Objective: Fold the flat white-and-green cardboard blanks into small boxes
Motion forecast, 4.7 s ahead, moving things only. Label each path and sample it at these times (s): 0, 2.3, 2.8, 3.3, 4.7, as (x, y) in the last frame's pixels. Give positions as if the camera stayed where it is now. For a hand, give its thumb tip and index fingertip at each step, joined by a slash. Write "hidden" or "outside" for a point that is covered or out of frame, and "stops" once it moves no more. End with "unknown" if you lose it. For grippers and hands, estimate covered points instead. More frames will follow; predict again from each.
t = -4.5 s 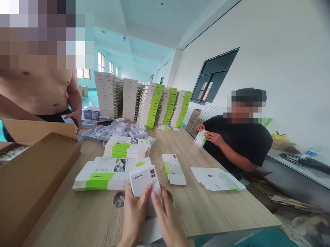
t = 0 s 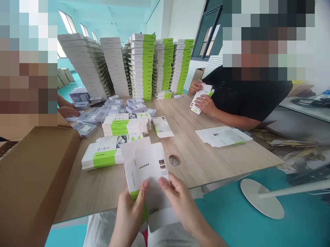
white-and-green cardboard box: (151, 185) outside (187, 239) (178, 225) (163, 165)
right hand: (158, 174)/(159, 189) (182, 213)/(156, 207) outside/(165, 204) (174, 212)/(163, 213) (157, 149)/(156, 155)

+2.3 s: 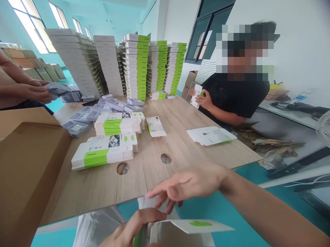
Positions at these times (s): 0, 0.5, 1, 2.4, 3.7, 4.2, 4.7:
white-and-green cardboard box: (178, 235) (171, 225) (166, 217) (153, 162) (151, 162) (158, 176) (155, 172)
right hand: (167, 203)/(146, 201) (200, 227)/(154, 198) (164, 205)/(153, 207) (149, 147)/(147, 153) (153, 151)/(162, 146) (170, 163)/(181, 176) (169, 156)/(177, 167)

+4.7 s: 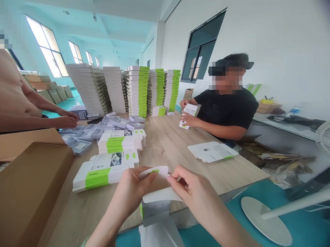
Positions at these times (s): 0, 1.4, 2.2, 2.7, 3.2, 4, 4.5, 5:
white-and-green cardboard box: (157, 192) (156, 193) (153, 189) (155, 190) (153, 187) (148, 187) (150, 189) (151, 189)
left hand: (159, 172)/(160, 177) (142, 192)/(147, 183) (142, 178)/(139, 191) (143, 177)/(140, 181) (143, 176)/(144, 177) (136, 176)/(129, 181) (137, 176)/(139, 183) (135, 179)/(137, 180)
right hand: (170, 175)/(177, 187) (169, 184)/(159, 178) (160, 176)/(164, 189) (164, 174)/(159, 176) (163, 178)/(160, 178) (162, 174)/(161, 175) (161, 174)/(156, 180) (162, 177)/(155, 177)

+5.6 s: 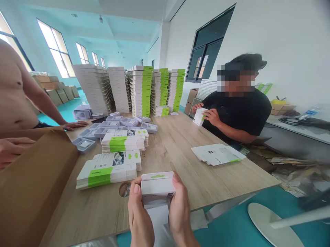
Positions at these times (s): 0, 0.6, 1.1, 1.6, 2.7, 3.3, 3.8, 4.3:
white-and-green cardboard box: (157, 192) (156, 193) (157, 208) (158, 208) (140, 197) (151, 189) (168, 163) (164, 159)
white-and-green cardboard box: (107, 169) (107, 169) (107, 169) (107, 169) (107, 169) (107, 169) (111, 170) (114, 149)
left hand: (136, 181)/(145, 181) (139, 174)/(141, 172) (135, 167)/(134, 185) (139, 174)/(138, 185) (117, 179)/(116, 175) (133, 183)/(144, 184) (118, 175)/(117, 167) (95, 165)/(96, 164)

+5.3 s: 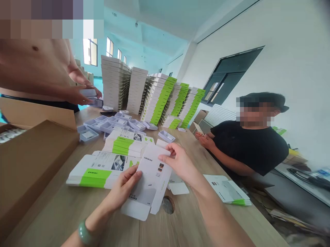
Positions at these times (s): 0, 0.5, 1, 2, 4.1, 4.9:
white-and-green cardboard box: (148, 182) (132, 201) (147, 190) (153, 215) outside (159, 234)
left hand: (144, 170)/(149, 168) (125, 197)/(160, 192) (142, 183)/(153, 182) (141, 219)/(126, 174) (137, 230)/(139, 210) unknown
right hand: (161, 155)/(165, 153) (152, 157)/(161, 162) (166, 167)/(167, 159) (165, 226)/(179, 193) (166, 241)/(145, 213) (168, 246)/(168, 243)

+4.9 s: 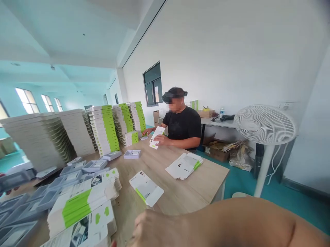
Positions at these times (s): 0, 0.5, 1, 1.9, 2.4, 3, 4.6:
right hand: outside outside outside/(159, 246) (144, 245)/(136, 234) (147, 238)/(141, 237) (151, 242)/(146, 240) outside

